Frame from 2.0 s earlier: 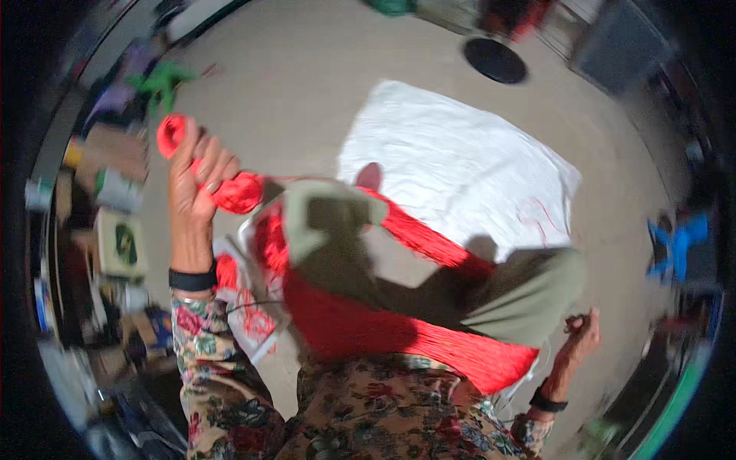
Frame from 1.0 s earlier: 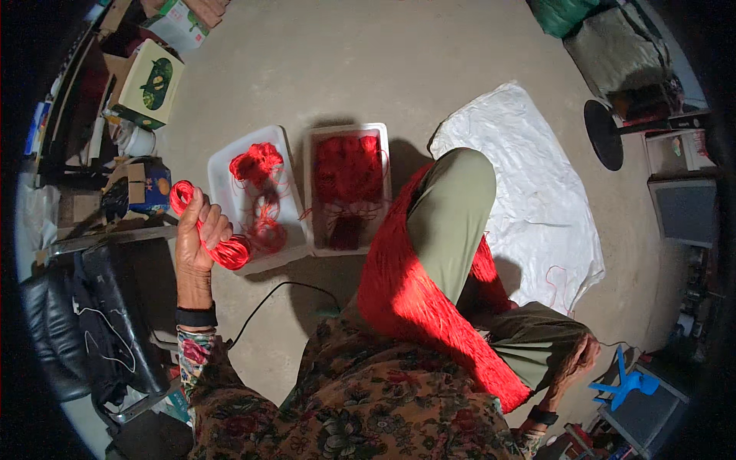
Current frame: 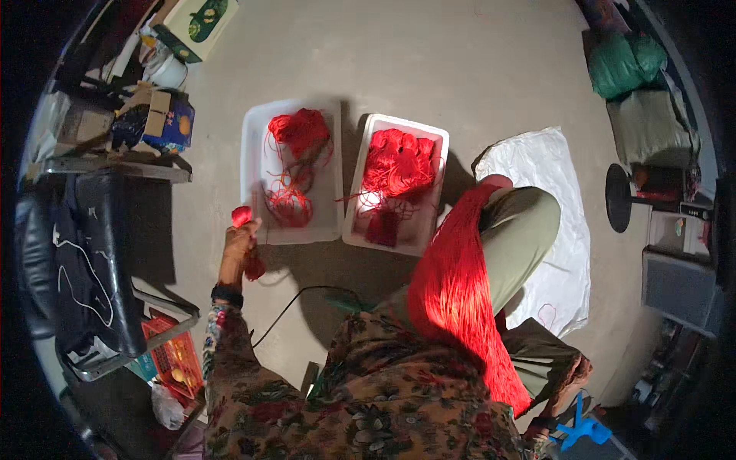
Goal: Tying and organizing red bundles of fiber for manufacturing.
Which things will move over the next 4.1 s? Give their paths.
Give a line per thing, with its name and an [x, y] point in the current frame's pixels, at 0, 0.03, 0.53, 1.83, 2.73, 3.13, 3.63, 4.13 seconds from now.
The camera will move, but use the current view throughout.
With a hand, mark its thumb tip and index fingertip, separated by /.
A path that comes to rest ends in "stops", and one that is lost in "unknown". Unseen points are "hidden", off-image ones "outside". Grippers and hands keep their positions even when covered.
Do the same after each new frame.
small red fiber bundle: [247, 242] [251, 240] [286, 209] [286, 206] [250, 204] [284, 185] [610, 305] [637, 308]
short red tie string: hidden hidden hidden [295, 195] [271, 180] [323, 162] [644, 282] [626, 340]
left hand: [255, 218]/[247, 233] [260, 217]/[252, 232] [307, 205]/[297, 201] [303, 195]/[303, 173] [262, 182]/[256, 196] [306, 157]/[307, 169] [638, 296]/[629, 284] [649, 320]/[640, 314]
right hand: [579, 358]/[577, 356] [579, 357]/[577, 356] [581, 357]/[578, 358] [584, 359]/[579, 364] [582, 345]/[571, 349] [582, 349]/[573, 353] [601, 316]/[611, 288] [631, 351]/[618, 344]

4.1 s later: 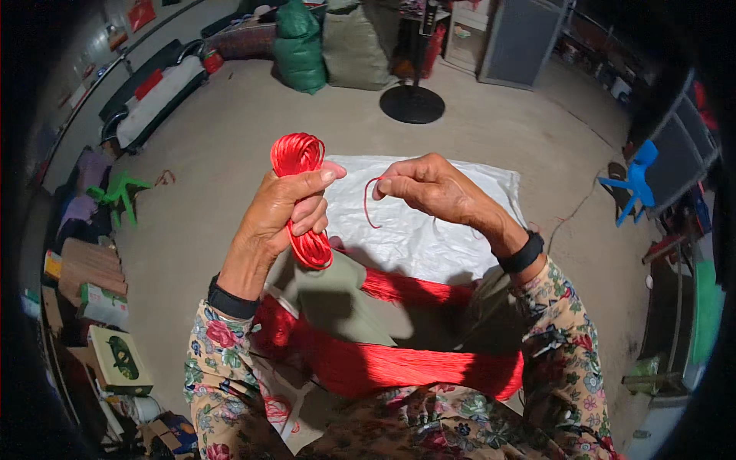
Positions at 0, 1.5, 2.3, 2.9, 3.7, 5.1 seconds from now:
small red fiber bundle: [302, 198] [394, 245] [380, 249] [370, 239] [353, 233] [417, 366]
short red tie string: [368, 193] [416, 209] [454, 228] [428, 254] [375, 257] [417, 352]
left hand: [329, 170]/[336, 177] [425, 260]/[413, 250] [416, 250]/[386, 248] [402, 238]/[383, 233] [361, 237]/[356, 234] [410, 375]/[412, 347]
right hand: [382, 185]/[382, 200] [442, 204]/[445, 193] [501, 242]/[496, 235] [478, 297]/[481, 291] [407, 331]/[419, 325] [440, 328]/[427, 338]

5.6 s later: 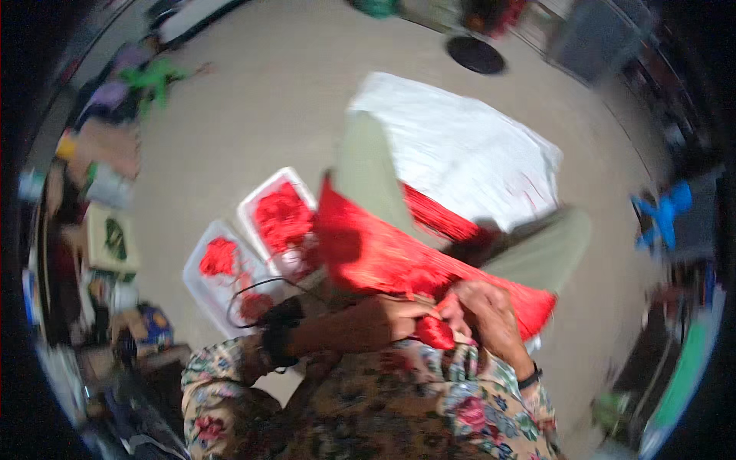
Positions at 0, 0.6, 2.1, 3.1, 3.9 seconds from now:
short red tie string: [439, 313] [427, 298] [432, 325] [429, 318] [429, 331]
left hand: [418, 338]/[435, 320] [410, 322]/[406, 317] [429, 324]/[426, 326] [426, 321]/[422, 316] [420, 332]/[419, 332]
right hand: [464, 291]/[449, 301] [438, 283]/[428, 293] [469, 271]/[473, 255] [435, 321]/[432, 318] [441, 335]/[433, 333]

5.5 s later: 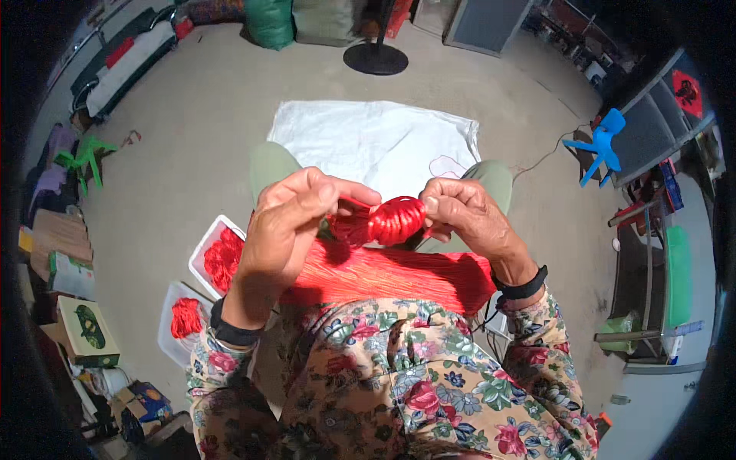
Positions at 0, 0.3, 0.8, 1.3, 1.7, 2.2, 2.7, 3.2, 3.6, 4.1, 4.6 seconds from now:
small red fiber bundle: [377, 223] [359, 177] [381, 266] [387, 269] [381, 268] [381, 266] [381, 270] [377, 274] [379, 271] [352, 270] [164, 284]
short red tie string: [379, 215] [399, 163] [388, 261] [389, 273] [384, 283] [387, 283] [385, 288] [384, 293] [381, 293] hidden hidden
left hand: [335, 191]/[347, 207] [333, 119]/[340, 129] [377, 252]/[379, 258] [384, 279]/[390, 277] [373, 282]/[375, 284] [382, 294]/[381, 291] [381, 296]/[404, 286] [375, 296]/[379, 288] [364, 311]/[364, 308] [351, 288]/[335, 231] [146, 279]/[159, 267]
right hand: [426, 203]/[425, 222] [422, 161]/[433, 185] [409, 248]/[420, 264] [397, 269]/[386, 262] [396, 283]/[393, 283] [399, 265]/[390, 262] [390, 287]/[378, 276] [389, 290]/[385, 288] [403, 286]/[406, 284] [417, 256]/[403, 250] [372, 188]/[363, 195]

